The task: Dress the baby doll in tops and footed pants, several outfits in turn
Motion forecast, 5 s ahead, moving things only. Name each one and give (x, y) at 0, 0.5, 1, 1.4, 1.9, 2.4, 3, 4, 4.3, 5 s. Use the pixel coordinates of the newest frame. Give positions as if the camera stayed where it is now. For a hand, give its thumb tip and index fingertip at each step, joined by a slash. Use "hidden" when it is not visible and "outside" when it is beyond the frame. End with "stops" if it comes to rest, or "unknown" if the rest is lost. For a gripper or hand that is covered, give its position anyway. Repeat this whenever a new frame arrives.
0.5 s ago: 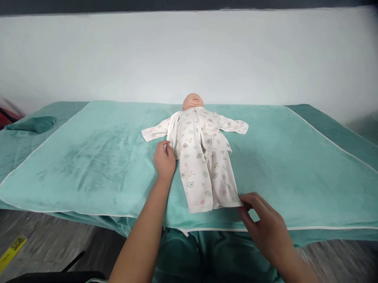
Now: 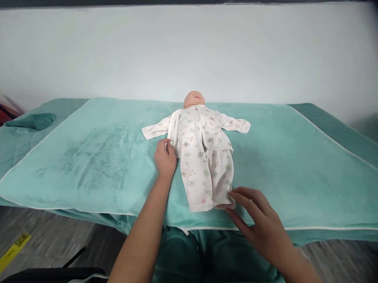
white baby top with pastel animal print: (206, 127) (206, 127) (206, 127) (206, 127) (201, 127) (199, 126) (199, 140) stops
left hand: (168, 145)/(171, 141) (168, 145)/(171, 142) (168, 146)/(172, 142) (168, 145)/(171, 142) (166, 136)/(170, 132) (193, 134)/(199, 134) (194, 103)/(195, 104) (196, 102)/(195, 103) (196, 102)/(196, 104) (196, 107)/(197, 110)
right hand: (234, 208)/(230, 196) (222, 210)/(216, 206) (209, 168)/(204, 167) (208, 169)/(201, 166) (222, 158)/(222, 143) (220, 133)/(221, 140) (200, 102)/(199, 106) (198, 100)/(199, 102) (199, 101)/(199, 103) (200, 104)/(201, 105)

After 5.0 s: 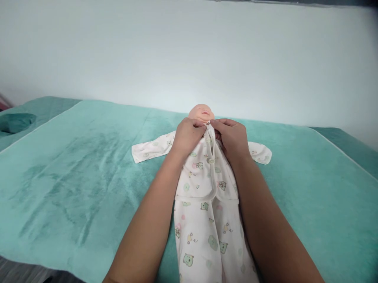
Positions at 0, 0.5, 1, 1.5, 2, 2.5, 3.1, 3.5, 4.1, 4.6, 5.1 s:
left hand: (206, 129)/(207, 133) (206, 123)/(206, 127) (205, 126)/(204, 122) (199, 129)/(199, 123) (212, 139)/(204, 147) (208, 143)/(209, 142) (210, 141)/(205, 139) (211, 140)/(205, 138) (198, 133)/(208, 126) (199, 134)/(207, 129) (199, 135)/(209, 131)
right hand: (211, 124)/(212, 126) (209, 124)/(208, 125) (204, 131)/(205, 125) (212, 126)/(213, 123) (209, 149)/(211, 148) (215, 146)/(213, 144) (213, 145)/(210, 140) (210, 150)/(205, 139) (215, 144)/(213, 142) (209, 135)/(200, 136) (210, 135)/(203, 134)

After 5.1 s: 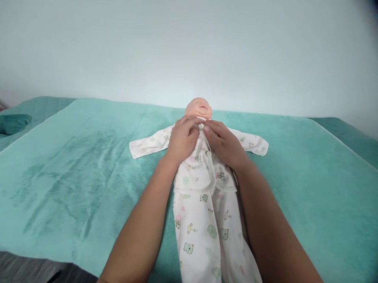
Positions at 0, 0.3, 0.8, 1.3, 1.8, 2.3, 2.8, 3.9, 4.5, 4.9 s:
left hand: (196, 128)/(205, 124) (206, 135)/(204, 140) (206, 152)/(203, 154) (210, 154)/(209, 152) (208, 157)/(209, 150) (208, 157)/(208, 159) (208, 154)/(209, 151) (212, 153)/(207, 148) (209, 154)/(204, 145) (205, 155)/(200, 145)
right hand: (206, 128)/(200, 127) (223, 131)/(223, 144) (212, 160)/(215, 164) (211, 146)/(216, 157) (211, 147)/(217, 157) (214, 148)/(219, 155) (211, 146)/(219, 155) (212, 149)/(215, 151) (205, 160)/(213, 152) (203, 161)/(213, 152)

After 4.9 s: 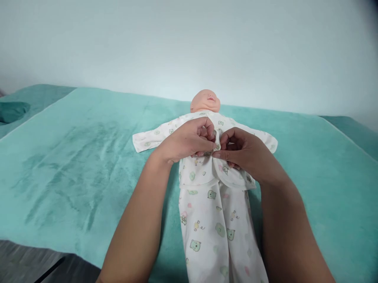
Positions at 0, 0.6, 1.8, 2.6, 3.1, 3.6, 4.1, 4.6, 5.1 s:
white baby pants with pastel animal print: (219, 235) (219, 235) (222, 249) (223, 240) (223, 240) (223, 240) (223, 240) (224, 237) (224, 245)
left hand: (215, 150)/(210, 140) (214, 150)/(209, 140) (181, 208)/(186, 197) (133, 151)/(138, 141) (136, 151)/(138, 138) (136, 154)/(138, 140) (183, 235)/(191, 218) outside outside
right hand: (212, 156)/(223, 148) (214, 159)/(223, 148) (245, 194)/(243, 188) (271, 146)/(273, 140) (281, 146)/(279, 133) (266, 151)/(265, 141) (256, 215)/(250, 198) outside outside

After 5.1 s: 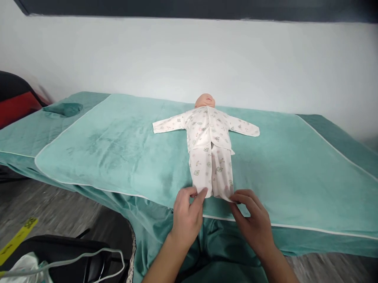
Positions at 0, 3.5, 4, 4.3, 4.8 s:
bundle of white baby clothes with teal print: (27, 269) hidden hidden hidden (163, 178)
right hand: (232, 201)/(229, 200) (239, 172)/(237, 167) (236, 170)/(233, 168) (240, 169)/(237, 168) (156, 206)/(172, 143)

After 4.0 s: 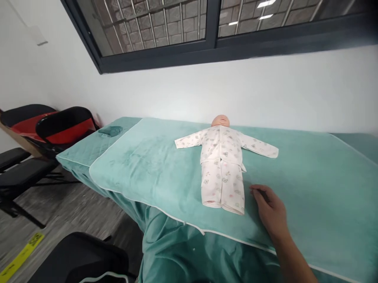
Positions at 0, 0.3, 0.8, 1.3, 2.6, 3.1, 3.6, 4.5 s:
bundle of white baby clothes with teal print: hidden hidden (181, 190) (209, 160) (287, 174) (286, 177) (294, 179) (294, 179)
right hand: (254, 191)/(251, 188) (256, 190)/(253, 188) (175, 214)/(189, 161) (199, 172)/(215, 148) (276, 184)/(288, 168) (280, 189)/(288, 164) (237, 205)/(239, 209) (225, 153)/(223, 155)

